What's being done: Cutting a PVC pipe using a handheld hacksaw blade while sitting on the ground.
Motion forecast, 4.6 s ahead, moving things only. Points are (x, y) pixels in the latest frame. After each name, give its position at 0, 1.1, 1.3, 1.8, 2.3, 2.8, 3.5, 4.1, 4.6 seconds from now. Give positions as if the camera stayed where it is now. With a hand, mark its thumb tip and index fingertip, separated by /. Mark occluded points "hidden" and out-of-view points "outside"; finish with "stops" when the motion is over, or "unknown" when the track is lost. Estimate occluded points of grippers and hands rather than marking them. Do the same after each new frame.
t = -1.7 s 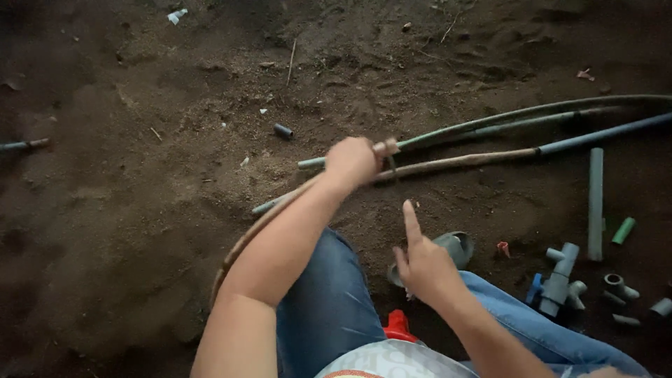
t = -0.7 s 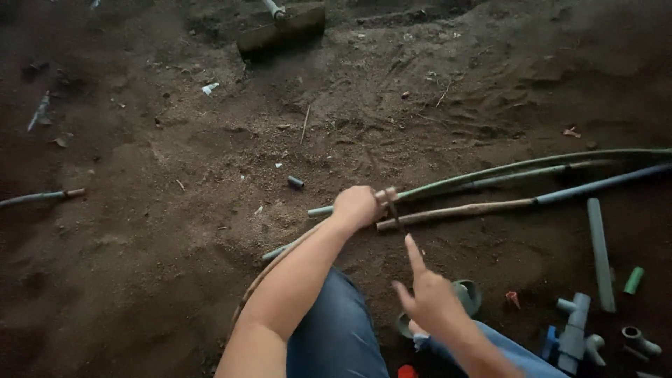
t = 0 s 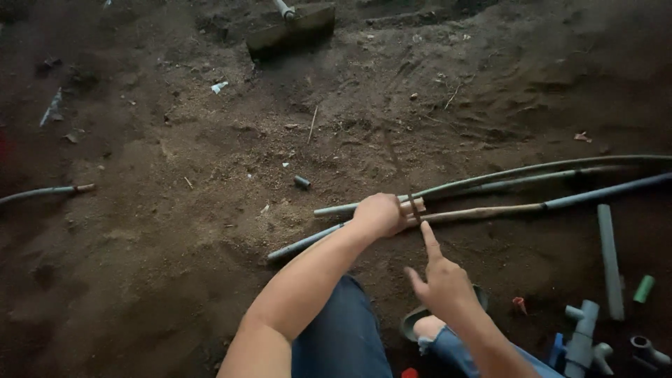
hacksaw blade with black handle: (407, 191) (402, 203) (395, 193) (394, 215) (399, 206) (401, 189) (398, 206) (401, 218) (396, 217)
long curved tan PVC pipe: (406, 207) (395, 201) (391, 199) (381, 200) (392, 208) (399, 210) (390, 206) (388, 204) (384, 203)
left hand: (407, 218)/(390, 220) (391, 215)/(378, 212) (389, 211)/(375, 212) (376, 213)/(364, 214) (392, 222)/(378, 221) (397, 222)/(382, 223) (387, 218)/(376, 220) (382, 215)/(373, 214) (378, 216)/(369, 216)
right hand: (412, 273)/(431, 223) (405, 274)/(421, 225) (404, 282)/(418, 231) (399, 293)/(412, 242) (404, 278)/(419, 230) (406, 272)/(422, 223) (400, 277)/(416, 228) (396, 286)/(413, 234) (397, 294)/(412, 242)

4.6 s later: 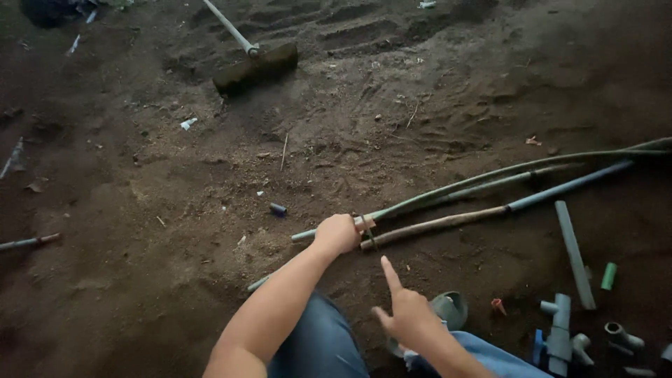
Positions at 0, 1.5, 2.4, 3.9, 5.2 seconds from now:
hacksaw blade with black handle: (371, 235) (377, 237) (387, 213) (392, 232) (393, 242)
long curved tan PVC pipe: (359, 223) (365, 224) (366, 217) (365, 214) (373, 214)
left hand: (354, 236)/(346, 237) (360, 235)/(351, 237) (358, 231)/(351, 236) (364, 228)/(364, 212) (370, 214)/(367, 224)
right hand: (380, 312)/(389, 258) (388, 308)/(394, 253) (399, 295)/(412, 241) (449, 311)/(422, 287) (436, 317)/(416, 291)

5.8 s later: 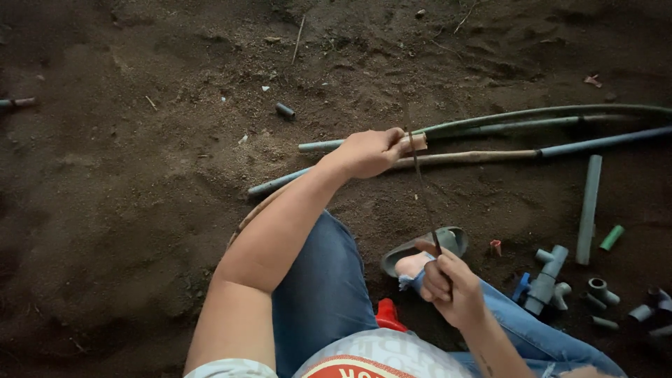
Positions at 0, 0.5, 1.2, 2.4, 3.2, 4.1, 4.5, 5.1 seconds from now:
hacksaw blade with black handle: (420, 178) (422, 167) (416, 188) (411, 176) (413, 170) (401, 155) (405, 161) (423, 143)
long curved tan PVC pipe: (406, 143) (411, 145) (400, 140) (397, 143) (397, 138) (389, 139) (392, 146) (414, 158)
left hand: (407, 143)/(400, 148) (410, 152)/(397, 151) (394, 152)/(386, 139) (382, 156)/(378, 150) (389, 148)/(383, 146) (378, 152)/(374, 146) (383, 154)/(380, 152) (406, 166)/(401, 164)
right hand: (441, 256)/(416, 241) (440, 234)/(411, 234) (429, 226)/(421, 261) (426, 217)/(409, 232) (428, 208)/(407, 223) (418, 213)/(398, 220) (418, 208)/(416, 244) (430, 199)/(420, 228)

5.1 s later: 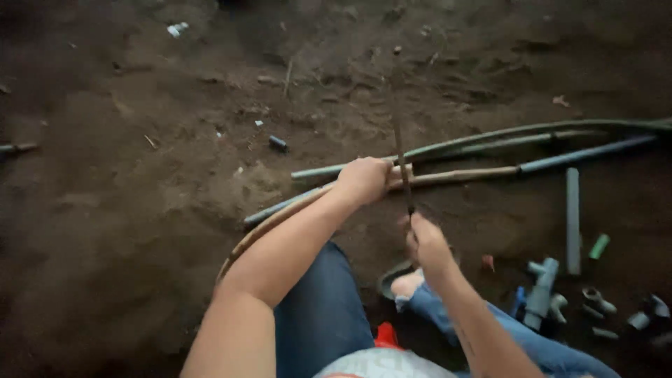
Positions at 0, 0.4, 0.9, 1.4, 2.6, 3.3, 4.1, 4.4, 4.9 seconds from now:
hacksaw blade with black handle: (401, 158) (406, 177) (391, 199) (392, 193) (395, 185) (388, 167) (393, 181) stops
long curved tan PVC pipe: (396, 172) (398, 168) (374, 163) (375, 160) (372, 158) (381, 168) (374, 160) (377, 166) (380, 167)
left hand: (389, 180)/(385, 179) (389, 184)/(385, 179) (366, 173)/(361, 170) (362, 170)/(363, 171) (365, 168)/(359, 164) (374, 181)/(368, 177) (367, 172)/(360, 169) (369, 176)/(363, 175) (372, 178)/(367, 176)
right hand: (413, 209)/(406, 237) (421, 222)/(404, 241) (405, 235)/(394, 261) (412, 249)/(402, 245) (422, 254)/(421, 220) (412, 229)/(402, 193) (423, 247)/(412, 210) (419, 241)/(408, 206) (417, 231)/(404, 195)

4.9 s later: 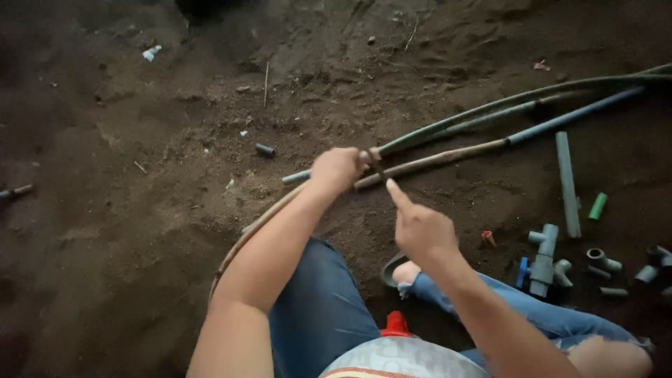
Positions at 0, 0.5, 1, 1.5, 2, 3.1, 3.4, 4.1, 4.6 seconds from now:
hacksaw blade with black handle: (378, 169) (371, 171) (364, 170) (345, 177) (386, 176) (375, 178) (376, 177) (373, 183) (369, 177)
long curved tan PVC pipe: (365, 156) (355, 153) (344, 150) (309, 152) (358, 155) (355, 155) (354, 156) stops
left hand: (359, 169)/(354, 167) (353, 157)/(341, 165) (339, 162)/(334, 162) (314, 165)/(301, 167) (351, 167)/(345, 165) (352, 167)/(344, 164) (348, 168)/(344, 164) (344, 169)/(342, 164) (352, 166)/(341, 171)
right hand: (408, 215)/(390, 181) (403, 225)/(386, 192) (395, 223)/(377, 187) (377, 231)/(373, 196) (412, 238)/(411, 204) (403, 244)/(402, 209) (405, 243)/(403, 208) (403, 249)/(394, 210) (398, 233)/(384, 195)

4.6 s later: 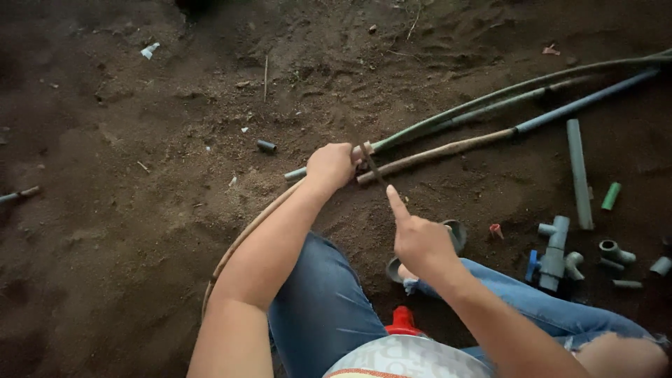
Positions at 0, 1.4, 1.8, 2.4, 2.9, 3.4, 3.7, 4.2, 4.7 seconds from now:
hacksaw blade with black handle: (375, 169) (381, 157) (381, 156) (380, 135) (384, 142) (379, 164) (388, 170) (381, 166) (382, 173)
long curved tan PVC pipe: (357, 152) (364, 143) (367, 144) (383, 154) (383, 160) (361, 151) (360, 146) stops
left hand: (358, 158)/(346, 163) (355, 155)/(351, 157) (361, 155)/(357, 153) (374, 166)/(371, 164) (374, 174)/(373, 168) (360, 159)/(350, 160) stops
right hand: (405, 226)/(391, 187) (409, 215)/(403, 177) (414, 210)/(400, 177) (412, 188)/(402, 153) (410, 194)/(400, 156) (410, 224)/(401, 187) (425, 235)/(412, 197) (419, 238)/(407, 202) (414, 249)/(399, 212)

